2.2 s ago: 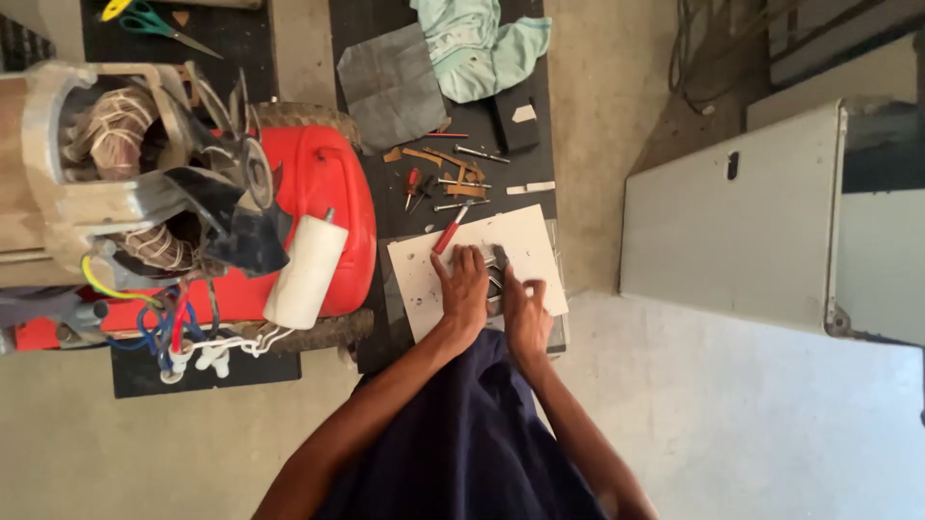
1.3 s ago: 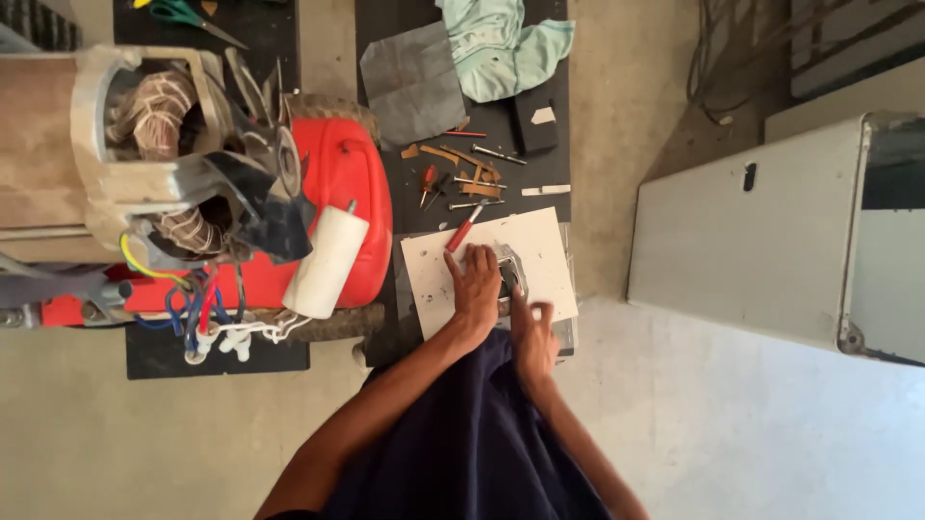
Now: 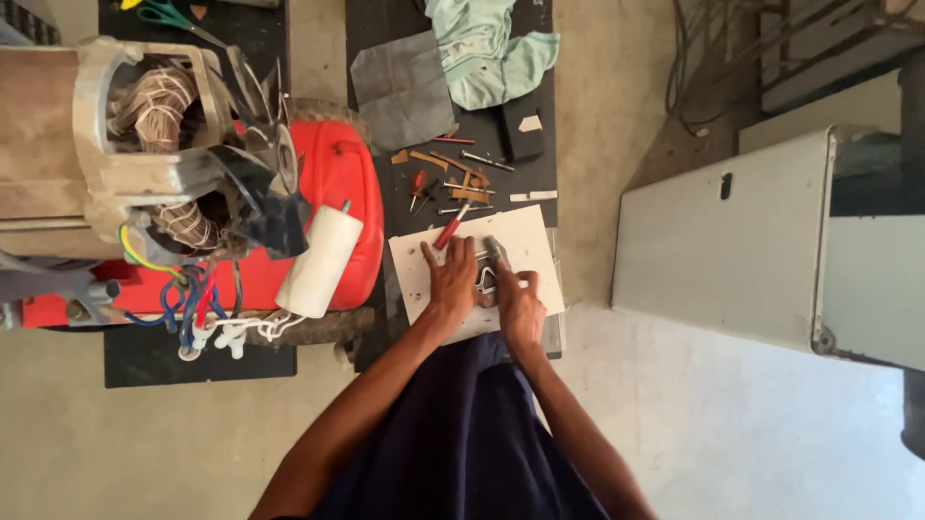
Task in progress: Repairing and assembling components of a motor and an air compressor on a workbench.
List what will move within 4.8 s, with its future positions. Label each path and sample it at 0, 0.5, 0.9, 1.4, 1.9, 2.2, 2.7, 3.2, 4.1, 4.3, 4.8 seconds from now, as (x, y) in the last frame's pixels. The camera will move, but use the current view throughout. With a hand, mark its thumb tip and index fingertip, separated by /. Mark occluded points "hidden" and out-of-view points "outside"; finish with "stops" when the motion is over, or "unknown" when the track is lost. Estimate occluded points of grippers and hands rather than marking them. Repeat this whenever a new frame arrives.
flat file with tan tip and dark handle: (499, 260) (504, 258) (488, 284) (497, 273) (506, 285) (512, 287) (518, 311) (496, 299) (496, 299) (498, 280) (494, 308)
grey metal cylinder head: (484, 274) (482, 273) (485, 272) (486, 270) (485, 269) (484, 266) (494, 286) stops
left hand: (484, 305)/(470, 241) (485, 307)/(464, 235) (469, 300)/(466, 239) (487, 305)/(469, 234) (486, 304)/(471, 237) (485, 300)/(468, 237) (491, 322)/(464, 253) (476, 312)/(479, 260) stops
right hand: (497, 286)/(499, 263) (503, 277)/(505, 259) (490, 301)/(485, 278) (505, 291)/(490, 265) (518, 302)/(505, 280) (527, 308)/(515, 286) (519, 334)/(520, 313) (497, 327)/(495, 299) (495, 328)/(496, 298) (488, 316)/(497, 278) (493, 337)/(493, 308)

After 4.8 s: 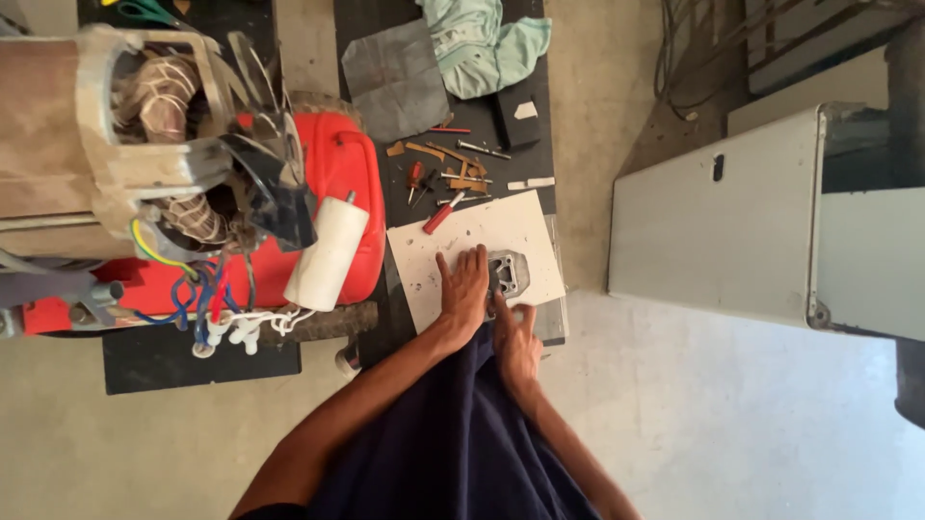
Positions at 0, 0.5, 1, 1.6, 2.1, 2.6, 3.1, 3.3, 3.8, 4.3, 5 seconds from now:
flat file with tan tip and dark handle: (497, 296) (536, 333) (528, 328) (578, 308) (513, 285) (505, 286) (503, 279) (507, 285) (501, 260) stops
left hand: (474, 301)/(481, 249) (495, 312)/(483, 251) (533, 304)/(527, 288) (531, 293)/(537, 313) (490, 307)/(490, 252) (492, 305)/(488, 251) (489, 301)/(486, 249) (490, 301)/(485, 251) (489, 303)/(481, 253) stops
right hand: (498, 325)/(496, 296) (545, 352)/(543, 338) (525, 340)/(515, 337) (562, 310)/(565, 287) (510, 310)/(511, 278) (502, 312)/(500, 283) (498, 305)/(498, 271) (504, 314)/(505, 281) (502, 280)/(500, 261) (499, 284)/(501, 276) (493, 277)/(495, 271)

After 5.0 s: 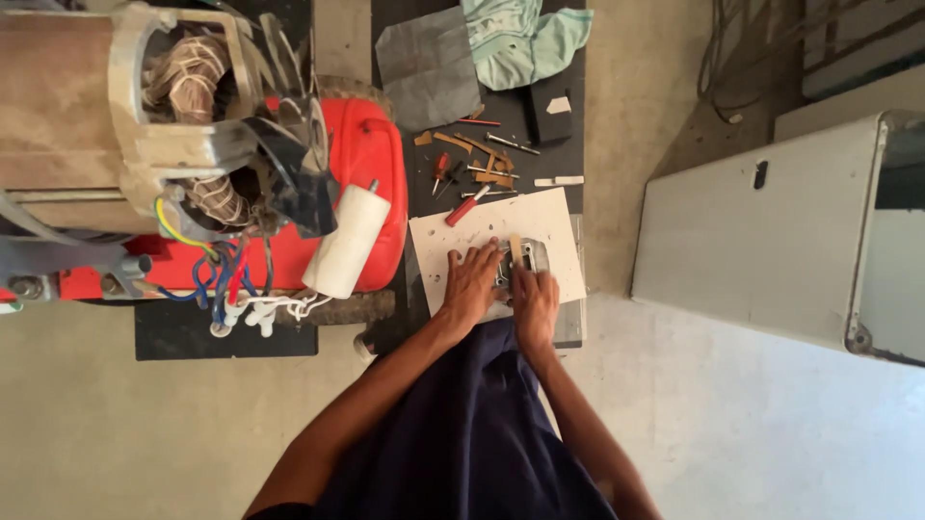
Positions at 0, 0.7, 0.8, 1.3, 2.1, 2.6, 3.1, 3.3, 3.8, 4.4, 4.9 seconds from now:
flat file with tan tip and dark handle: (519, 261) (515, 244) (515, 266) (515, 235) (520, 231) (519, 268) (513, 229) (514, 270) (516, 229) (522, 250) (520, 240)
right hand: (512, 274)/(514, 268) (509, 264)/(508, 251) (514, 286)/(512, 277) (505, 249)/(509, 245) (510, 246)/(513, 242) (514, 283)/(517, 279) (508, 244)/(511, 245) (512, 285)/(513, 280) (514, 245)/(514, 243) (516, 263)/(518, 262) (517, 260)/(517, 256)

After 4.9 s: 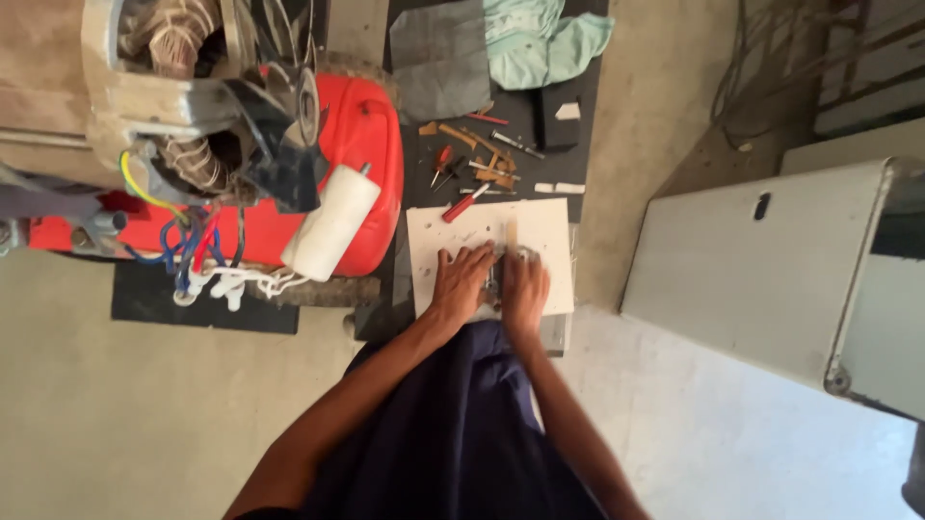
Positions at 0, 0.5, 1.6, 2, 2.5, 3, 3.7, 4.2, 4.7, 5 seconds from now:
flat file with tan tip and dark handle: (512, 243) (508, 263) (525, 239) (529, 243) (513, 272) (527, 238) (506, 247) (496, 250) (493, 268) (493, 255)
left hand: (488, 291)/(495, 260) (482, 290)/(495, 255) (500, 308)/(495, 262) (493, 298)/(502, 258) (501, 295)/(499, 259) (499, 308)/(500, 258) (485, 293)/(486, 233) stops
right hand: (506, 263)/(506, 258) (495, 273)/(499, 271) (519, 246)/(523, 250) (521, 250)/(525, 252) (508, 291)/(507, 289) (519, 247)/(524, 247) (500, 264)/(502, 265) (491, 257)/(498, 244) (487, 277)/(491, 264) (489, 262)/(492, 252)

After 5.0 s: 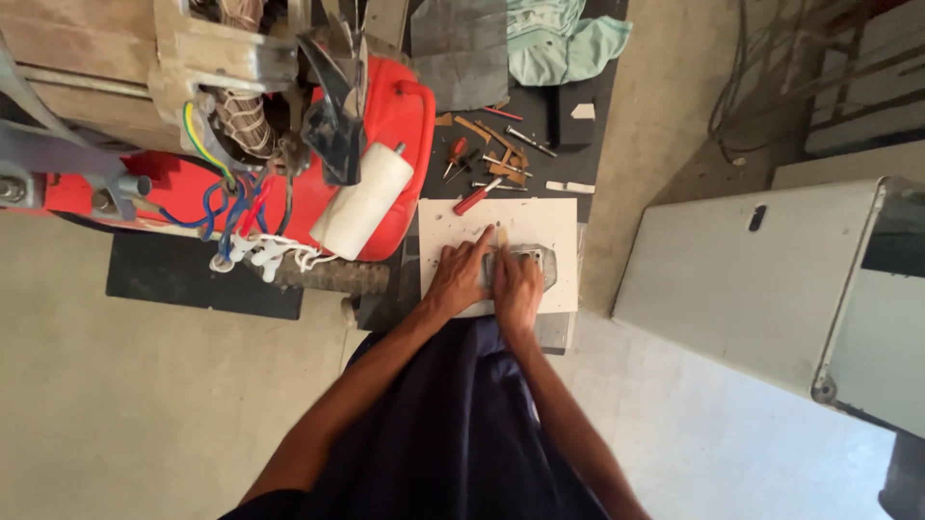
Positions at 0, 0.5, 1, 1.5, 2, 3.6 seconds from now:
flat file with tan tip and dark handle: (503, 250) (498, 265) (500, 269) (505, 255) (503, 264) (523, 261)
grey metal cylinder head: (520, 269) (521, 269) (518, 271) (519, 270) (521, 268) (530, 241)
left hand: (491, 291)/(490, 225) (485, 292)/(485, 226) (484, 294)/(482, 226) (483, 295)/(486, 231) (484, 293)/(488, 234) (527, 244)/(517, 229)
right hand: (498, 256)/(502, 247) (495, 268)/(499, 259) (499, 275)/(502, 262) (501, 260)/(504, 252) (504, 274)/(506, 261) (589, 326)/(598, 319)

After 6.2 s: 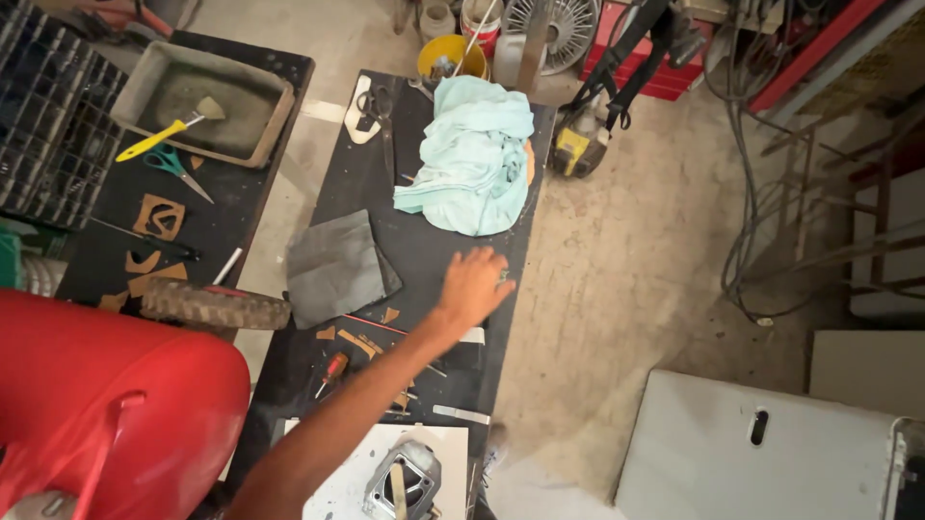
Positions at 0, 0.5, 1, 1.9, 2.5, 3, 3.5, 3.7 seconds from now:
light mint cloth: (470, 156) (470, 156) (470, 156) (470, 156) (470, 156) (470, 156) (438, 143) (398, 130)
small green scrap: (503, 276) (492, 256) (494, 277) stops
crumpled green scrap: hidden hidden hidden (458, 257) (422, 238) (431, 257) (438, 275) (438, 275)
left hand: (509, 283)/(502, 265) (486, 253)/(488, 238) (463, 253)/(462, 249) (464, 261)/(467, 247) (428, 253)/(432, 243) (491, 262)/(483, 225) (430, 160)/(411, 144) (391, 155)/(373, 153)

